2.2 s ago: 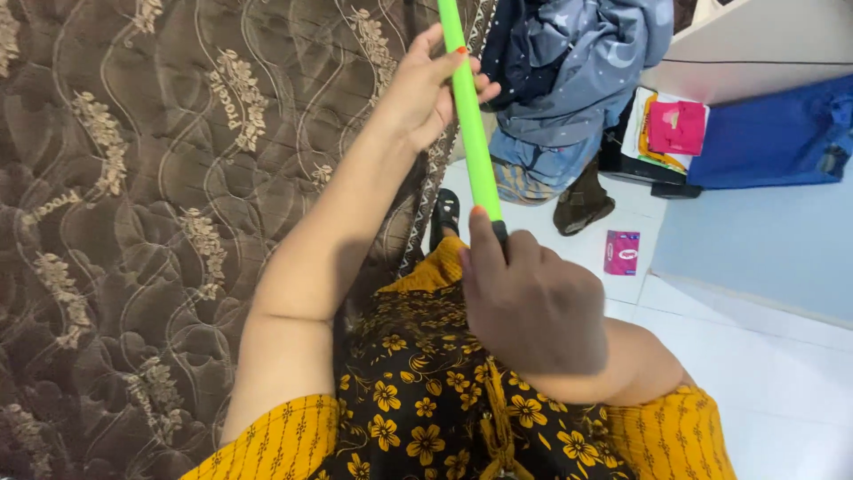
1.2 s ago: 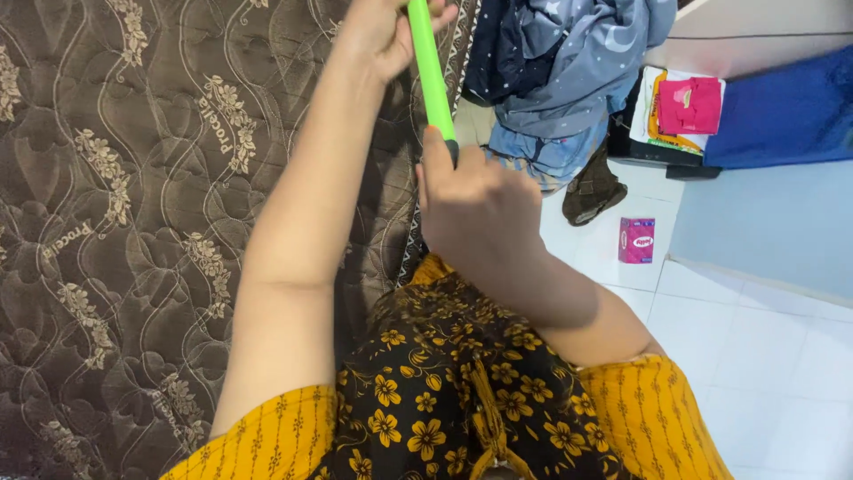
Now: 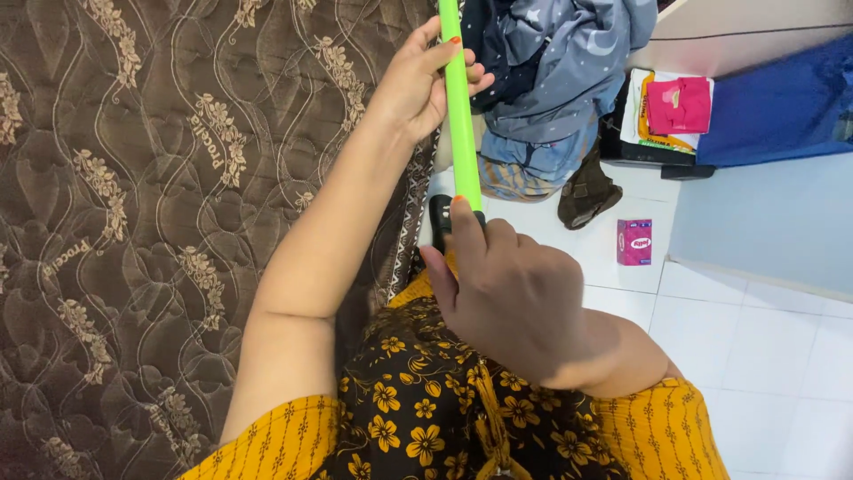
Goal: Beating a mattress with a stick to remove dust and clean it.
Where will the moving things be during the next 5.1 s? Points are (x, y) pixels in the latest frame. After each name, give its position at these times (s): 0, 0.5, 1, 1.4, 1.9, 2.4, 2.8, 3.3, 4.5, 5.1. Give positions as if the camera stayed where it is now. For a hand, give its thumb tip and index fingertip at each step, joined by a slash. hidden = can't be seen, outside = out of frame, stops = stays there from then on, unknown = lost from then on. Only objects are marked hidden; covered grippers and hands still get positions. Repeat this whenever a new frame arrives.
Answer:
green long-handled wiper with black grip: (458, 104) (454, 90) (457, 53) (461, 14) (450, 21) (474, 20) (392, 32) (343, 9) outside outside
left hand: (453, 42)/(452, 13) (447, 15)/outside outside outside outside outside outside outside (217, 2)/outside (205, 22)/outside
right hand: (428, 248)/(461, 199) (428, 244)/(457, 198) (468, 232)/(454, 178) (433, 176)/(448, 130) (439, 180)/(449, 132) (511, 159)/(526, 108) (469, 208)/(470, 168) (404, 159)/(393, 117) (319, 23)/outside outside

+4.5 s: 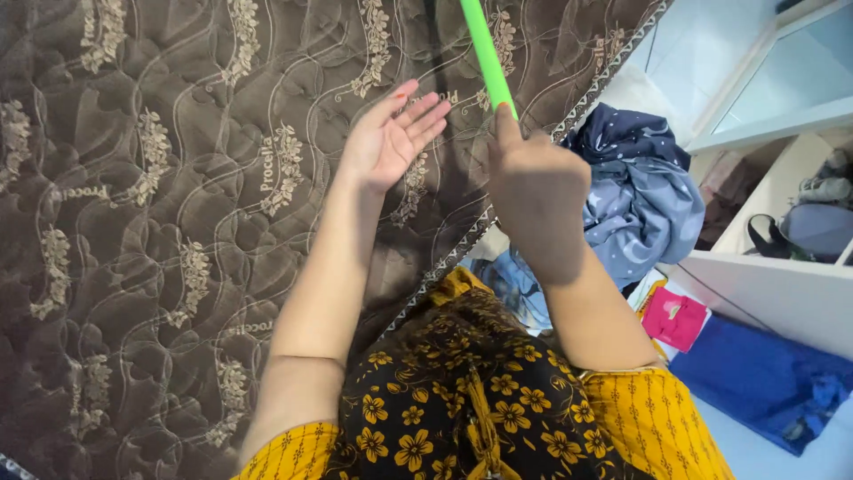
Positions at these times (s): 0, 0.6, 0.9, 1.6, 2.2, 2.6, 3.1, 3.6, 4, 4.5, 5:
green long-handled wiper with black grip: (486, 56) (504, 17) (501, 24) (445, 25) outside outside (381, 19) outside outside outside outside
left hand: (398, 97)/(414, 84) (382, 104)/(397, 88) (400, 100)/(414, 87) (374, 98)/(390, 87) (340, 113)/(359, 96) (337, 112)/(356, 98) (329, 112)/(349, 97) (311, 122)/(328, 106) (308, 127)/(324, 112) (302, 130)/(320, 115) (315, 121)/(332, 109)
right hand: (492, 145)/(508, 106) (507, 100)/(525, 60) (518, 113)/(533, 77) (473, 122)/(484, 87) (447, 58)/(456, 25) (477, 115)/(483, 81) (453, 160)/(470, 119) (409, 86)/(413, 46) (392, 61)/(397, 35) (391, 46)/(398, 20) (467, 131)/(470, 93)

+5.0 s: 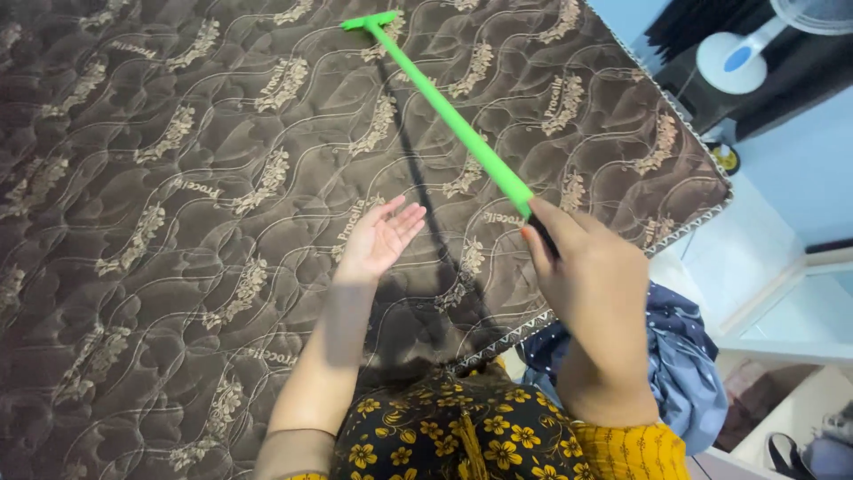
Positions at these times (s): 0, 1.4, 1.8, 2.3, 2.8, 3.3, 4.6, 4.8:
green long-handled wiper with black grip: (449, 113) (376, 64) (382, 73) (394, 169) (359, 163) (319, 136) (260, 153) (263, 138)
left hand: (388, 205)/(402, 200) (331, 228)/(347, 217) (344, 217)/(359, 205) (400, 166)/(408, 159) (356, 147)/(340, 127) (323, 158)/(324, 135) (290, 268)/(307, 247) (277, 277)/(292, 256)
right hand: (525, 229)/(533, 204) (431, 156)/(425, 136) (439, 164)/(443, 145) (492, 326)/(499, 296) (419, 275)/(422, 256) (373, 210)/(375, 191) (345, 229)/(349, 218) (324, 204)/(328, 189)

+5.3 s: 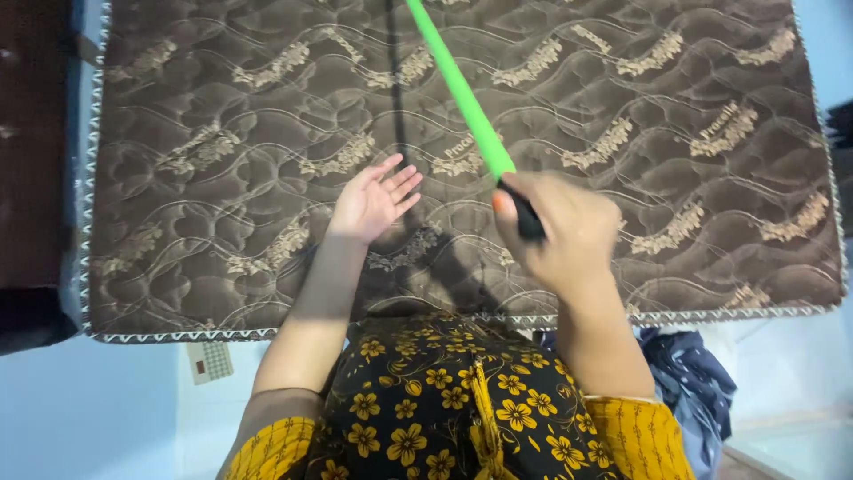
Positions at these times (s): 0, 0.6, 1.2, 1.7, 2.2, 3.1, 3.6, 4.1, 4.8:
green long-handled wiper with black grip: (456, 83) (448, 128) (435, 96) (464, 83) (424, 146) (336, 135) (319, 95) (283, 131) (267, 131)
left hand: (378, 168)/(399, 157) (384, 173)/(405, 168) (345, 187)/(366, 178) (363, 189)/(385, 180) (403, 131)/(427, 131) (290, 192)/(329, 175) (271, 224)/(303, 207) (259, 234)/(285, 218) (242, 225)/(276, 206)
right hand: (493, 195)/(506, 180) (501, 240)/(502, 231) (470, 154)/(477, 155) (495, 139)/(501, 115) (544, 274)/(555, 241) (397, 204)/(402, 177) (368, 154)/(372, 126) (361, 198)/(369, 167) (332, 204)/(341, 185)

